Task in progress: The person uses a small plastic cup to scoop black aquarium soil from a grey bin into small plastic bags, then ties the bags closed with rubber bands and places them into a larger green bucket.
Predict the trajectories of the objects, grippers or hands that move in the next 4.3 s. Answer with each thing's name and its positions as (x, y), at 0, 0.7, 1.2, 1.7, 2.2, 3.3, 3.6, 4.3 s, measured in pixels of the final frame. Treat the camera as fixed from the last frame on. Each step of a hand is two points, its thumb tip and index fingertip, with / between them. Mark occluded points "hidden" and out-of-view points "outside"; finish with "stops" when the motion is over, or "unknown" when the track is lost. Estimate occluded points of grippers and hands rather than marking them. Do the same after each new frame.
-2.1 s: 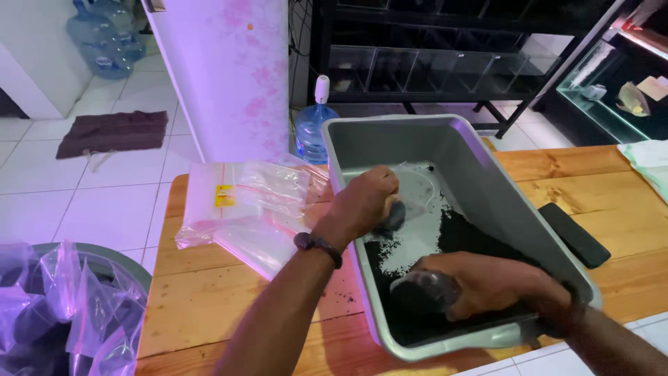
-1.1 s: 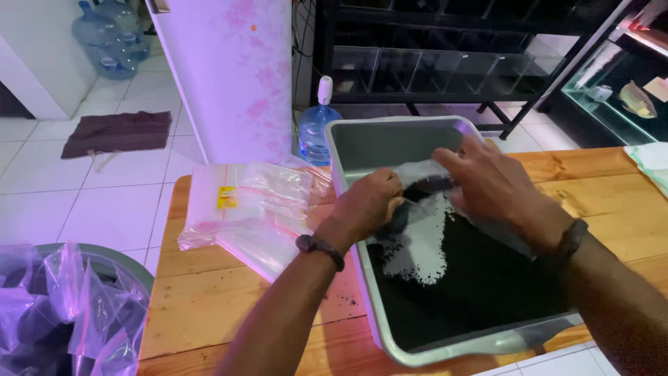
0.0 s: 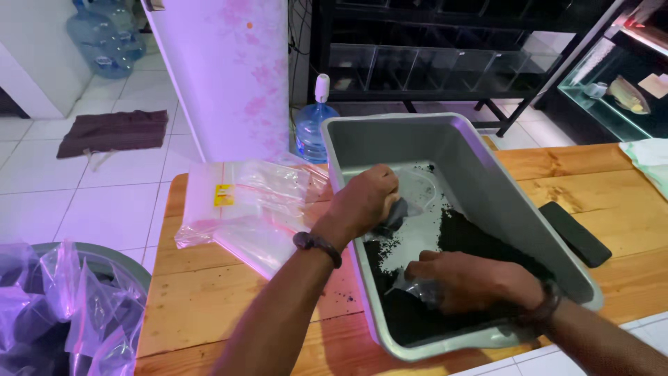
small clear plastic cup: (420, 287) (459, 251) (445, 188) (447, 159) (454, 273) (434, 236) stops
clear zip bag with black soil: (405, 204) (407, 204) (403, 206) (407, 206) (409, 205) (405, 199) (424, 201) (352, 221)
left hand: (398, 200)/(393, 197) (398, 199)/(391, 199) (398, 201)/(390, 199) (394, 199)/(391, 196) (396, 201)/(389, 198) (395, 138)/(392, 145) (408, 137)/(416, 149) (299, 127)/(304, 157)
right hand: (446, 303)/(408, 285) (470, 284)/(435, 236) (453, 198)/(445, 182) (424, 170)/(451, 150) (448, 250)/(452, 218) (451, 186)/(456, 183) (486, 182)/(483, 180) (462, 156)/(455, 148)

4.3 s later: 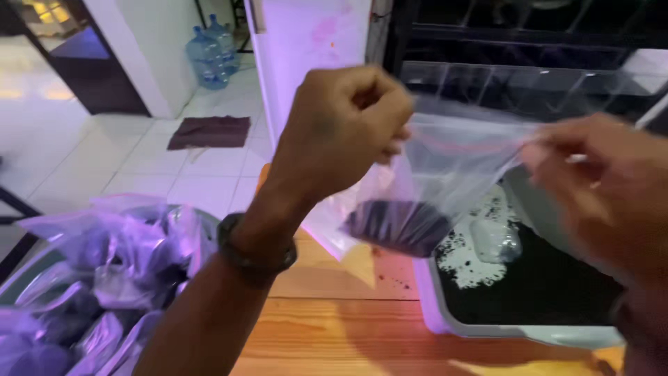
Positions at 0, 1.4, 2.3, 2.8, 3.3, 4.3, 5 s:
clear zip bag with black soil: (428, 188) (340, 286) (337, 295) (337, 290) (345, 287) (279, 268) (198, 258)
left hand: (403, 103)/(403, 126) (310, 266)/(306, 259) (328, 280)/(320, 264) (268, 266)/(250, 254) (321, 265)/(308, 244) (191, 248)/(197, 247) (131, 230)/(138, 228)
right hand: (532, 146)/(527, 139) (385, 263)/(385, 254) (339, 282)/(337, 274) (350, 276)/(353, 270) (404, 267)/(401, 257) (291, 239)/(294, 234) (179, 256)/(181, 256)

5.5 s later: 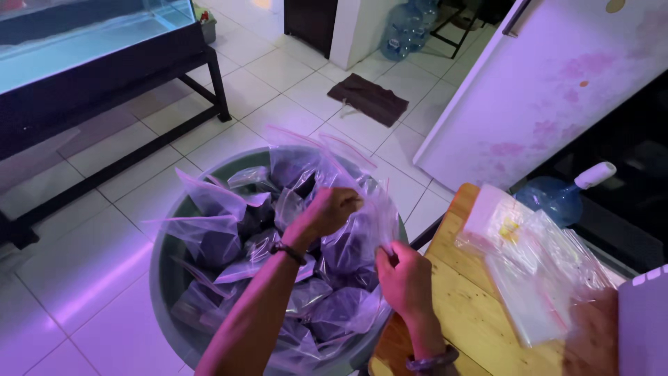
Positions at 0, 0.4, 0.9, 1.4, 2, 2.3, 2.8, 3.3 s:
empty clear zip bag: (530, 296) (530, 296) (530, 296) (530, 296) (536, 313) (542, 306) (553, 325) (544, 362)
left hand: (360, 202)/(360, 209) (363, 197)/(364, 184) (458, 230)/(464, 222) (524, 264)/(555, 267) (531, 275)/(528, 284) (512, 321)/(524, 328) (540, 346)/(517, 339) (587, 351)/(571, 340)
right hand: (376, 252)/(377, 265) (381, 246)/(389, 240) (455, 261)/(458, 260) (538, 317)/(547, 311) (568, 340)/(570, 334) (552, 363)/(560, 350) outside outside/(611, 371)

